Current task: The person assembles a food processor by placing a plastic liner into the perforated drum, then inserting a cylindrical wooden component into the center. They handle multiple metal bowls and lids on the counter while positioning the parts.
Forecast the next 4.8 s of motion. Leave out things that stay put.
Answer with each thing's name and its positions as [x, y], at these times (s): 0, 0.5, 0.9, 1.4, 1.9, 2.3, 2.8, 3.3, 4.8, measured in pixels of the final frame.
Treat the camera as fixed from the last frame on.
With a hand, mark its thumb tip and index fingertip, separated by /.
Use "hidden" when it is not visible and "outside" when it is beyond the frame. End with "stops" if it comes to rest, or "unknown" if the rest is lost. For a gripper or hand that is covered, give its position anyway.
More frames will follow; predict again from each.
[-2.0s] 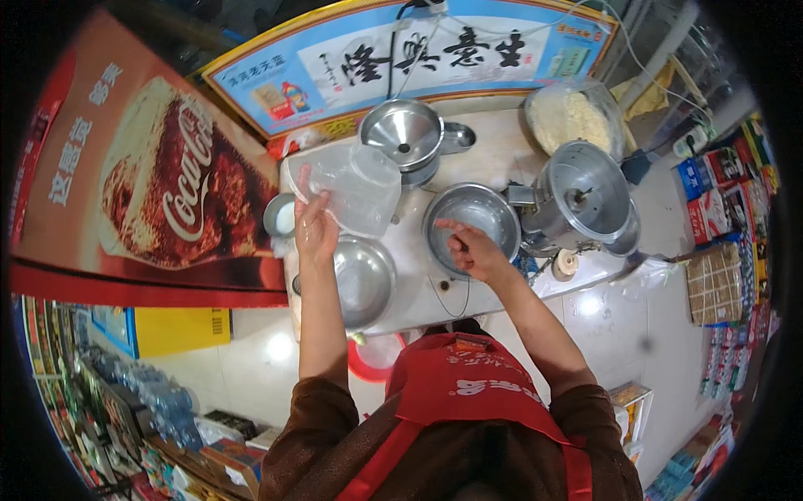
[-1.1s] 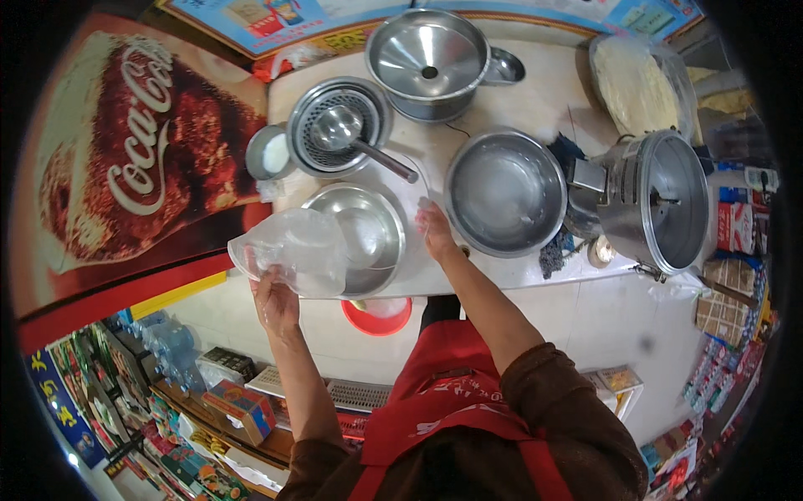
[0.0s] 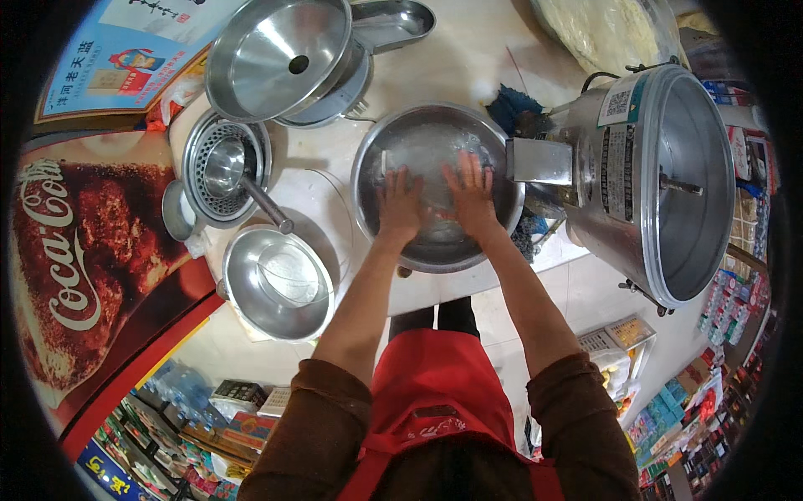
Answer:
white mesh filter bag: [434, 194] [420, 209] [421, 170] [410, 213] [415, 179] [414, 200] [447, 187] [446, 210] [365, 208]
left hand: [422, 210]/[418, 178] [409, 169]/[423, 172] [357, 176]/[374, 172] [403, 184]/[428, 179] [386, 191]/[385, 196] [413, 193]/[432, 179] [437, 195]/[437, 177] [438, 193]/[431, 171] [363, 195]/[382, 217]
right hand: [445, 210]/[449, 166] [399, 243]/[405, 239] [455, 170]/[459, 163] [384, 250]/[397, 252] [448, 199]/[447, 181] [404, 217]/[415, 203] [438, 180]/[449, 154] [441, 221]/[450, 194] [468, 254]/[458, 243]

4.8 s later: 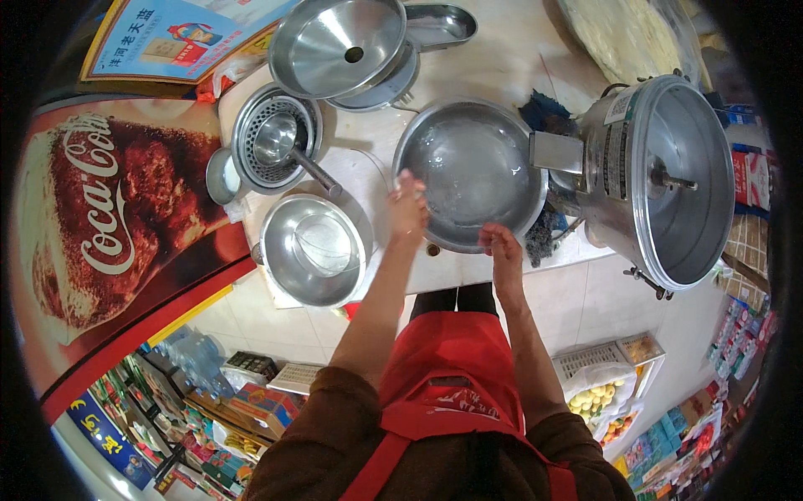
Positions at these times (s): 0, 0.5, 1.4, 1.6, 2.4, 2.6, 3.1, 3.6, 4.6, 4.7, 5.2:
white mesh filter bag: [404, 185] [365, 249] [340, 246] [304, 222] [281, 169] [271, 178] [214, 234] [594, 77] [620, 133] [618, 161] [557, 15]
steel ladle: [291, 150] [291, 150] [290, 151] [287, 155] [383, 221] [383, 206] [419, 225] stops
perforated metal drum: [276, 139] [276, 139] [276, 139] [276, 139] [276, 131] [272, 140] [303, 148] [743, 209] [714, 204] [740, 224] [692, 188]
left hand: [404, 174]/[419, 195] [371, 250]/[370, 250] [350, 249]/[348, 251] [305, 206]/[311, 211] [282, 158]/[287, 163] [254, 166]/[261, 164] [224, 208]/[234, 185] [624, 98]/[607, 77] [641, 155]/[636, 91] [638, 175]/[635, 107] [592, 26]/outside
right hand: [493, 237]/[484, 227] [430, 254]/[423, 248] [330, 170]/[343, 179] [366, 198]/[369, 203] [453, 310]/[447, 299] [426, 292]/[424, 282] [531, 279]/[510, 246] [716, 290]/[724, 252] [692, 280]/[696, 273] [688, 278]/[708, 261] [625, 372]/[651, 327]

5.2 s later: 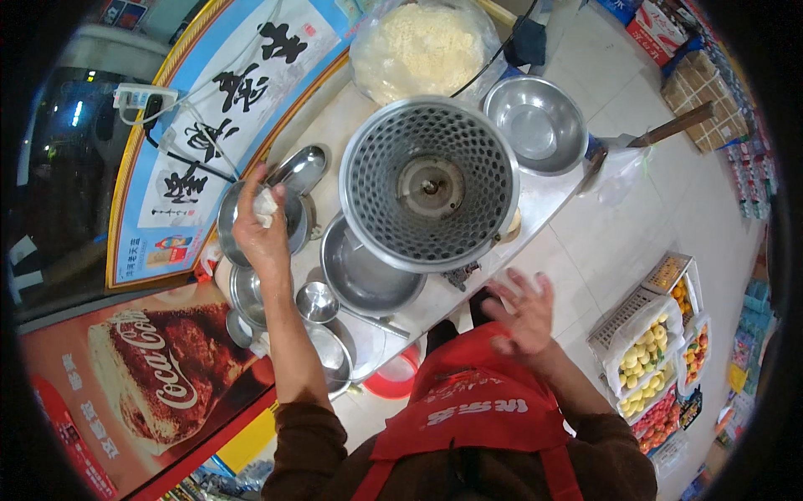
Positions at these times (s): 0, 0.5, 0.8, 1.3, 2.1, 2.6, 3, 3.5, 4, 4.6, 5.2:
white mesh filter bag: [265, 207] [260, 221] [257, 230] [397, 285] [229, 192] [358, 254] [325, 240] [326, 200] [304, 209] [276, 250] [412, 307]
perforated metal drum: [429, 183] [428, 182] [430, 186] [426, 184] [425, 184] [429, 184] [429, 183] [426, 185] [423, 178] [407, 162] [425, 192]
left hand: [284, 187]/[266, 169] [361, 259]/[374, 243] [266, 220]/[259, 189] [402, 281]/[409, 249] [244, 184]/[240, 147] [370, 247]/[368, 219] [347, 230]/[330, 210] [352, 190]/[338, 200] [328, 194]/[329, 203] [290, 224]/[289, 228] [436, 302]/[446, 299]
right hand: [478, 344]/[483, 298] [535, 271]/[527, 259] [545, 268]/[535, 260] [533, 266]/[525, 257] [531, 273]/[523, 265] [538, 268]/[529, 260] [536, 251]/[529, 236] [498, 196]/[509, 163] [512, 150]/[510, 127] [478, 64]/[447, 63] [403, 97]/[391, 96]

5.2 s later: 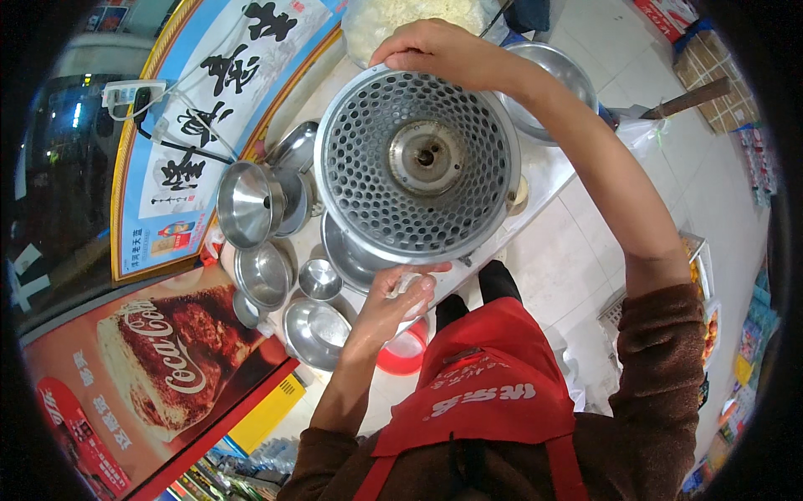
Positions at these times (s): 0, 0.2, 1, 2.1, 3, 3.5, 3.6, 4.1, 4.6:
white mesh filter bag: [406, 287] [384, 286] [324, 233] [343, 285] [321, 312] [315, 325] [307, 334] [268, 379] [255, 367]
thin wire ring: hidden hidden hidden hidden hidden hidden hidden [378, 320] [340, 333]
left hand: [431, 281]/[444, 278] [415, 281]/[421, 279] [344, 215]/[343, 225] [304, 269]/[337, 252] [277, 317]/[277, 314] [270, 330]/[274, 329] [260, 337]/[264, 334] [245, 394]/[247, 391] [230, 380]/[232, 373]
right hand: [386, 62]/[376, 63] [406, 39]/[387, 38] [524, 125]/[507, 102] [390, 304]/[377, 286] [355, 269]/[353, 263] [337, 282]/[340, 279] [333, 287]/[335, 288] [393, 338]/[391, 329] [347, 357]/[352, 357]

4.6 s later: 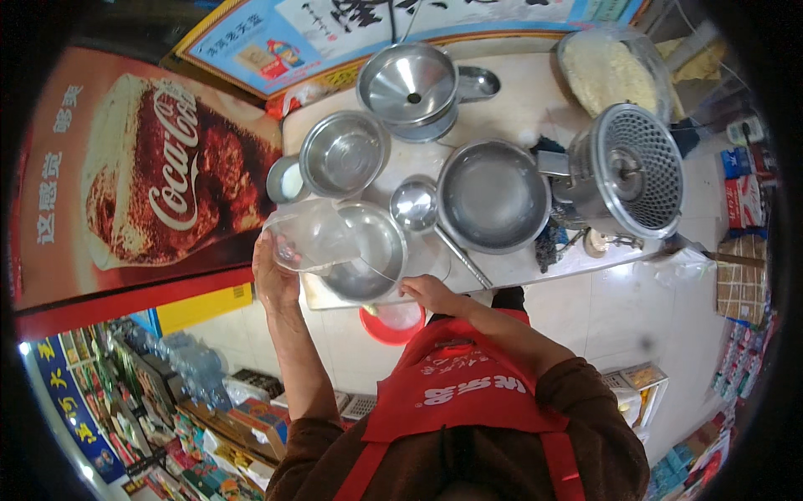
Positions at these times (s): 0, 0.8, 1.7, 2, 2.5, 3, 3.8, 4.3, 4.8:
white mesh filter bag: [311, 237] [434, 167] [436, 172] [443, 188] [514, 211] [490, 186] [476, 196] [518, 243] [483, 198]
thin wire ring: [408, 261] [565, 133] [520, 125] [506, 69] [504, 98] [560, 163] [523, 143] [492, 147] [555, 174]
left hand: [263, 233]/[270, 227] [362, 105]/[364, 108] [396, 113]/[402, 105] [362, 115]/[374, 106] [510, 193]/[519, 116] [477, 110]/[479, 103] [498, 218]/[485, 196] [507, 203]/[507, 161] [459, 154]/[470, 147]
right hand: [402, 289]/[402, 292] [543, 177]/[542, 152] [499, 173]/[507, 158] [553, 142]/[549, 173] [516, 151]/[533, 186] [554, 174]/[532, 167] [523, 169]/[504, 173] [539, 227]/[510, 210] [583, 237]/[564, 212]

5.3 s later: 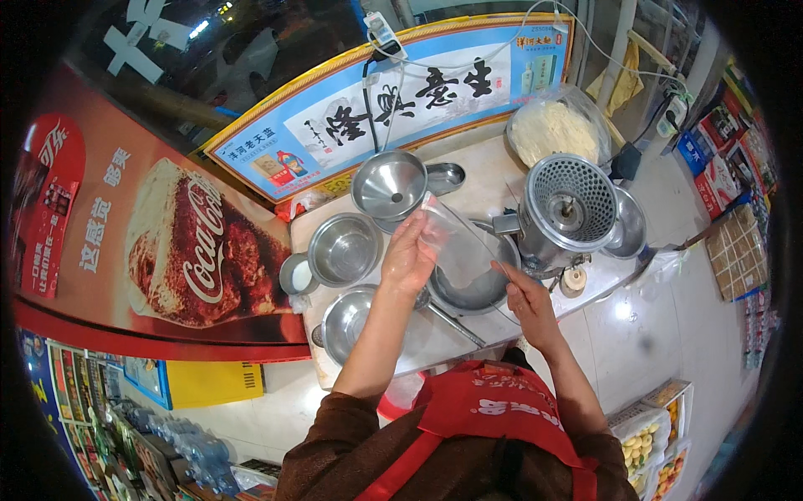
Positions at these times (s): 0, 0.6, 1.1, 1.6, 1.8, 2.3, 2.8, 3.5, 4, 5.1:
white mesh filter bag: [454, 245] [455, 240] [451, 236] [467, 246] [472, 252] [481, 249] [487, 244] [493, 273] [482, 262] [512, 310]
thin wire ring: [483, 261] [488, 258] [491, 258] [491, 259] [492, 259] [501, 265] [504, 264] [545, 277] [554, 265] [525, 310]
left hand: [420, 212]/[430, 200] [425, 210]/[432, 195] [433, 209]/[439, 195] [444, 216]/[453, 202] [463, 227]/[474, 216] [455, 220]/[466, 204] [465, 219]/[475, 202] [502, 261]/[503, 254] [467, 242]/[459, 242] [489, 290]/[480, 285]
right hand: [507, 285]/[496, 263] [515, 295]/[505, 270] [517, 289]/[503, 271] [511, 289]/[501, 264] [511, 286]/[501, 260] [524, 295]/[516, 269] [525, 294]/[518, 270] [536, 271]/[529, 262] [573, 265]/[567, 270] [558, 303]/[550, 295]

